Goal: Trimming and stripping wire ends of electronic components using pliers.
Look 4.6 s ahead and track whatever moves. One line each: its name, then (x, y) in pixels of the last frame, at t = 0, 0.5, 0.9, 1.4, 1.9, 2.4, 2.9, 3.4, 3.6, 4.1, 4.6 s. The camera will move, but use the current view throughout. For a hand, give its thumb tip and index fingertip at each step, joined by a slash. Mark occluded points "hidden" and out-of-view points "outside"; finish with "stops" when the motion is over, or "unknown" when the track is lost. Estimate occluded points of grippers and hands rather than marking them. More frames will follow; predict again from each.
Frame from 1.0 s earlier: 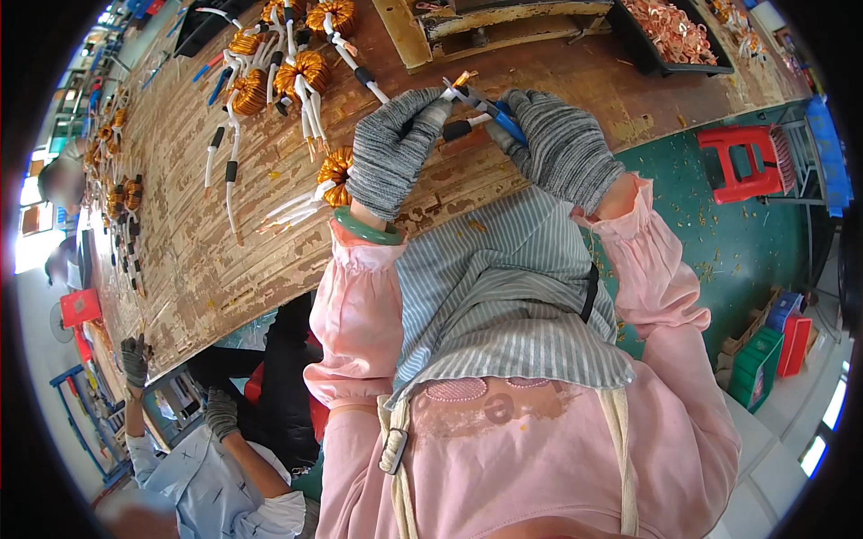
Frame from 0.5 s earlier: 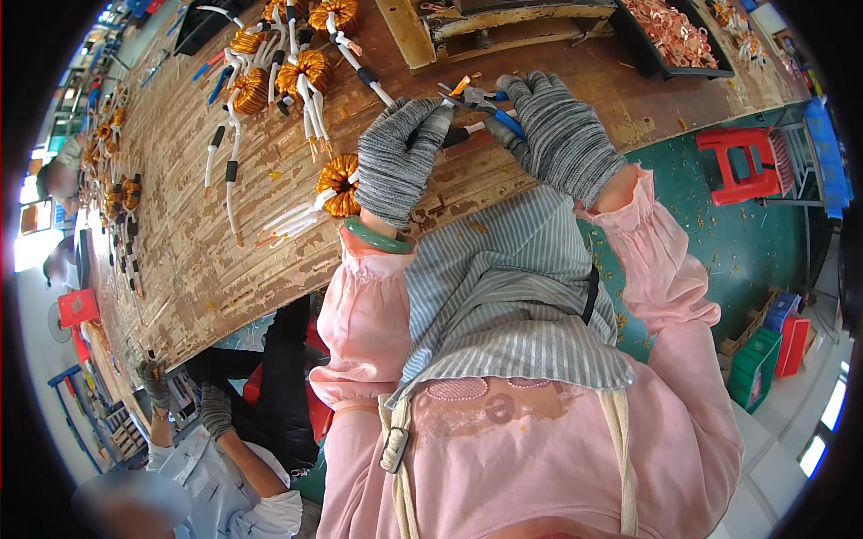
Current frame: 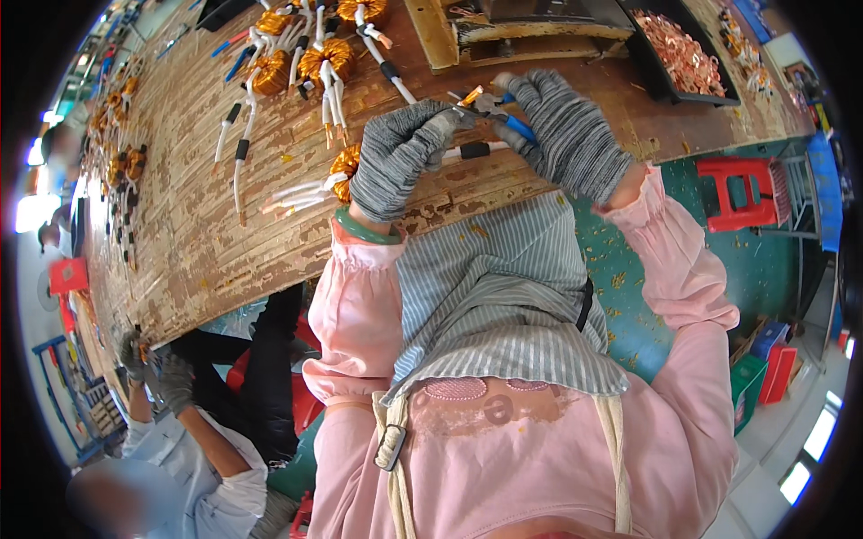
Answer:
blue-handled cutting pliers: (503, 115) (502, 127) (501, 111) (553, 78) (497, 107) (476, 92) (475, 101) (475, 104) (474, 106) (561, 58) (639, 108)
copper toroidal coil with white-sleeved leads: (351, 171) (348, 174) (352, 176) (355, 174) (350, 173) (339, 186) (345, 182) (348, 178) (348, 177) (348, 178) (384, 168)
left hand: (449, 123)/(461, 121) (446, 122)/(459, 116) (477, 120)/(467, 114) (475, 107)/(451, 120) (439, 116)/(443, 99) (409, 124)/(436, 116) (408, 122)/(433, 107) (461, 107)/(447, 110) (462, 104)/(447, 110) (453, 101)/(440, 106) (469, 127)/(486, 109)
right hand: (499, 131)/(508, 91) (497, 163)/(506, 163) (495, 132)/(503, 91) (519, 101)/(525, 82) (499, 124)/(505, 80) (475, 87)/(449, 36) (469, 116)/(461, 80) (456, 125)/(458, 89) (453, 125)/(456, 87) (534, 67)/(530, 44) (615, 108)/(617, 98)

